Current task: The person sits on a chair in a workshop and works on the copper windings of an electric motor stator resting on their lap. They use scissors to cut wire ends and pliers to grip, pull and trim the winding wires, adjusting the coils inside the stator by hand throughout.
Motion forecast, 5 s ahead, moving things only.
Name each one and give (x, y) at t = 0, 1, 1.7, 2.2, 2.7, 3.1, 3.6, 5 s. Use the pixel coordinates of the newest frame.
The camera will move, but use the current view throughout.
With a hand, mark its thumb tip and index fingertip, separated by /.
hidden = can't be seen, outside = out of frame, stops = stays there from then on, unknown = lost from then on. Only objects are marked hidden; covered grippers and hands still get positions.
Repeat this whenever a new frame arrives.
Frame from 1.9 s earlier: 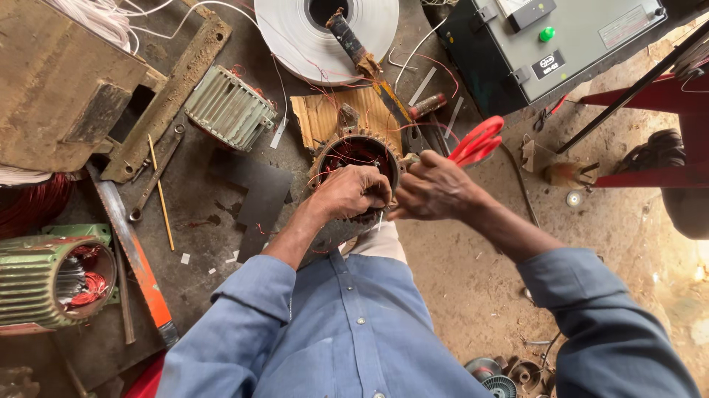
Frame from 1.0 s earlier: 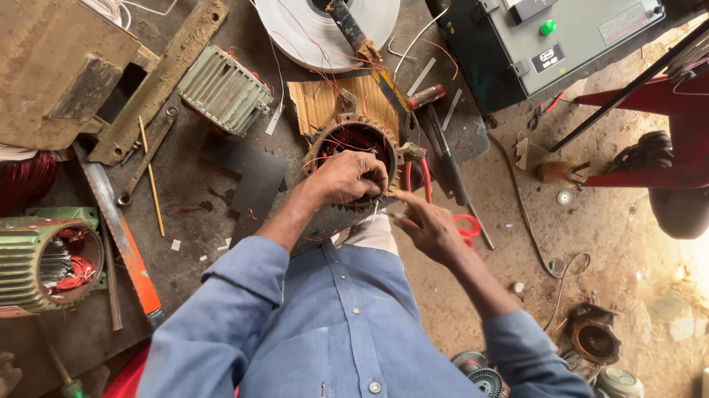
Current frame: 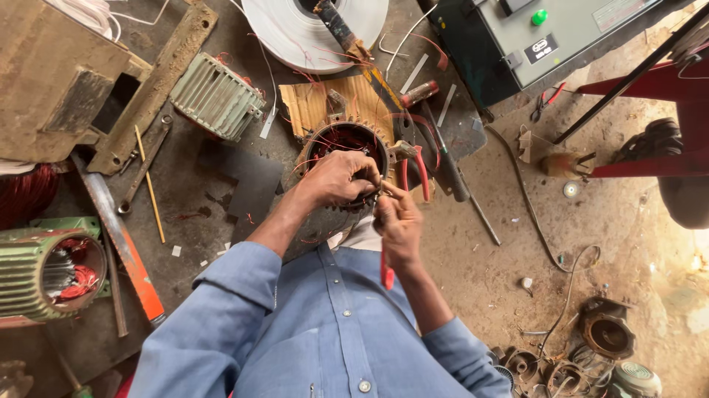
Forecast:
red-handled scissors: (387, 252) (454, 202) (472, 172) (397, 209) (392, 266) (429, 238) (462, 186) (451, 119)
left hand: (370, 190)/(375, 182) (367, 192)/(373, 184) (365, 191)/(372, 184) (368, 194)/(373, 184) (368, 191)/(372, 183) (369, 190)/(375, 181) (374, 186)/(380, 179) (358, 178)/(355, 169)
right hand: (383, 204)/(381, 189) (381, 206)/(401, 192) (394, 213)/(410, 198) (392, 214)/(393, 201) (411, 212)/(406, 205) (393, 197)/(400, 193) (388, 203)/(402, 189) (407, 174)/(405, 157)

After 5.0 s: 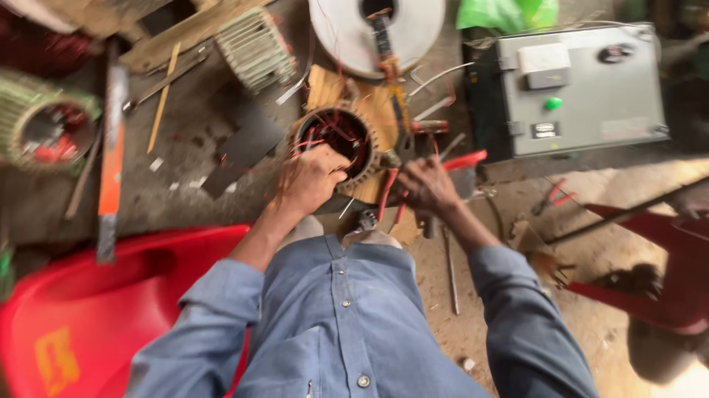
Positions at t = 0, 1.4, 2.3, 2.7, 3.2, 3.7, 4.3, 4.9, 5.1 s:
red-handled scissors: (451, 165) (436, 162) stops
red-handled combination pliers: (391, 182) (391, 182) (391, 182) (391, 182) (391, 182) (391, 182) (391, 182) (400, 179) (420, 185)
left hand: (345, 174)/(345, 166) (367, 181)/(373, 178) (370, 189)/(369, 183) (374, 188)/(370, 185) (369, 187)/(368, 182) (369, 187)/(368, 182) (367, 187)/(365, 182) (365, 178)/(366, 175) (364, 178)/(365, 175)
right hand: (393, 198)/(398, 182) (382, 171)/(385, 164) (380, 188)/(389, 190) (387, 185)/(397, 188) (379, 199)/(384, 188) (384, 205)/(394, 192) (384, 200)/(391, 196) (385, 198)/(406, 177) (405, 186)/(409, 183)

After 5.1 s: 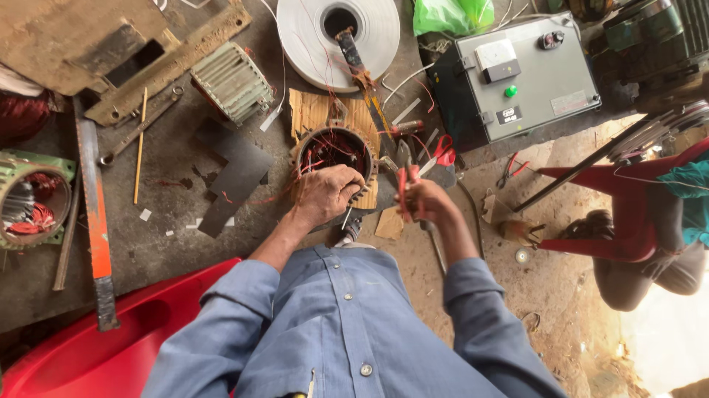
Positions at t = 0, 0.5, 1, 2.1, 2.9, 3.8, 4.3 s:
red-handled combination pliers: (408, 182) (400, 233) (395, 235) (402, 226) (395, 227) (394, 234) (400, 226)
right hand: (393, 187)/(394, 183) (403, 258)/(407, 237) (393, 256)/(391, 248) (419, 255)/(421, 220) (398, 255)/(402, 237) (396, 253)/(395, 257) (406, 251)/(410, 235)

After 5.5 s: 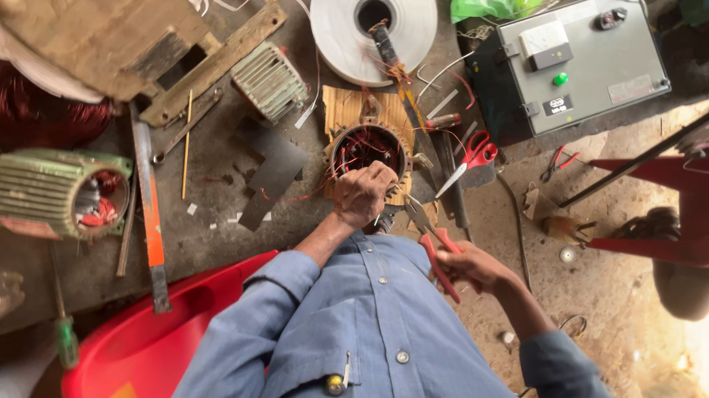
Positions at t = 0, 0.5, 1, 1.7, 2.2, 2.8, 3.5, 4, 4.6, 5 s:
red-handled combination pliers: (434, 240) (430, 219) (428, 235) (431, 230) (435, 222) (437, 234) (429, 230) (414, 214) (402, 206) (404, 208)
right hand: (438, 253)/(434, 263) (436, 246)/(440, 226) (433, 246)/(430, 242) (430, 250)/(426, 255) (443, 251)/(444, 227) (445, 258)/(431, 260) (447, 234)/(448, 253) (405, 237)/(405, 215) (394, 229)/(398, 213) (401, 227)/(412, 216)

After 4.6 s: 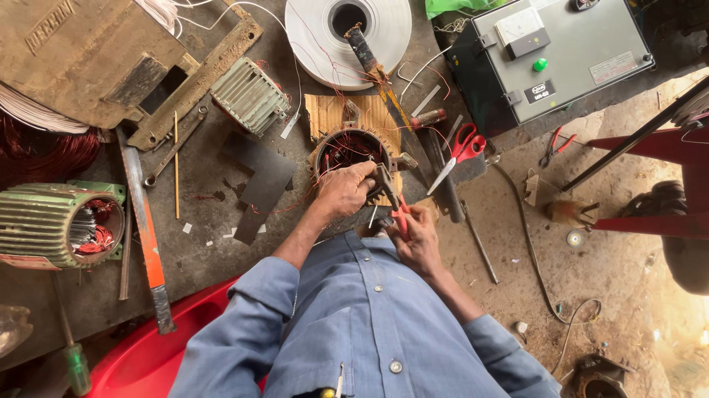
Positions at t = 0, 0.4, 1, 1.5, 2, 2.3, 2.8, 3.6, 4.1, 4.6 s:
red-handled combination pliers: (397, 206) (399, 207) (404, 211) (405, 227) (420, 229) (424, 230) (426, 225) (448, 263) (460, 255) (443, 231)
left hand: (373, 182)/(372, 177) (378, 185)/(383, 182) (381, 192)/(385, 185) (382, 196)/(386, 191) (382, 197)/(386, 196) (381, 196)/(386, 196) (377, 197)/(383, 197) (379, 201)/(381, 197) (374, 195)/(379, 187) (376, 190)/(376, 188)
right hand: (390, 230)/(393, 213) (397, 227)/(408, 215) (397, 222)/(397, 228) (397, 240)/(395, 238) (418, 246)/(423, 237) (422, 247)/(429, 233) (429, 242)/(433, 228) (452, 269)/(449, 280) (456, 279)/(464, 263) (443, 252)/(449, 235)

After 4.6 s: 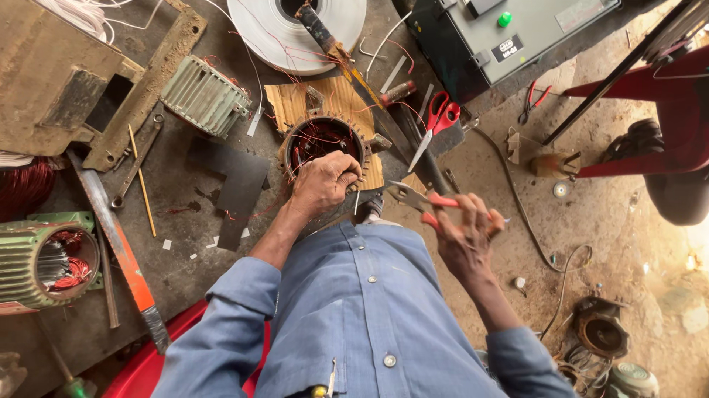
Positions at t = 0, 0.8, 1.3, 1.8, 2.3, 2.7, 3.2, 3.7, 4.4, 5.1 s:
red-handled combination pliers: (430, 206) (430, 233) (419, 209) (408, 202) (411, 218) (409, 201) (409, 206) (439, 221) (404, 195) (410, 212)
right hand: (433, 227)/(436, 209) (441, 236)/(436, 246) (425, 234)/(426, 215) (412, 221)/(419, 211) (420, 240)/(411, 237) (418, 222)/(420, 206) (415, 225)/(417, 218) (439, 230)/(434, 235) (417, 217)/(419, 197) (422, 226)/(420, 239)

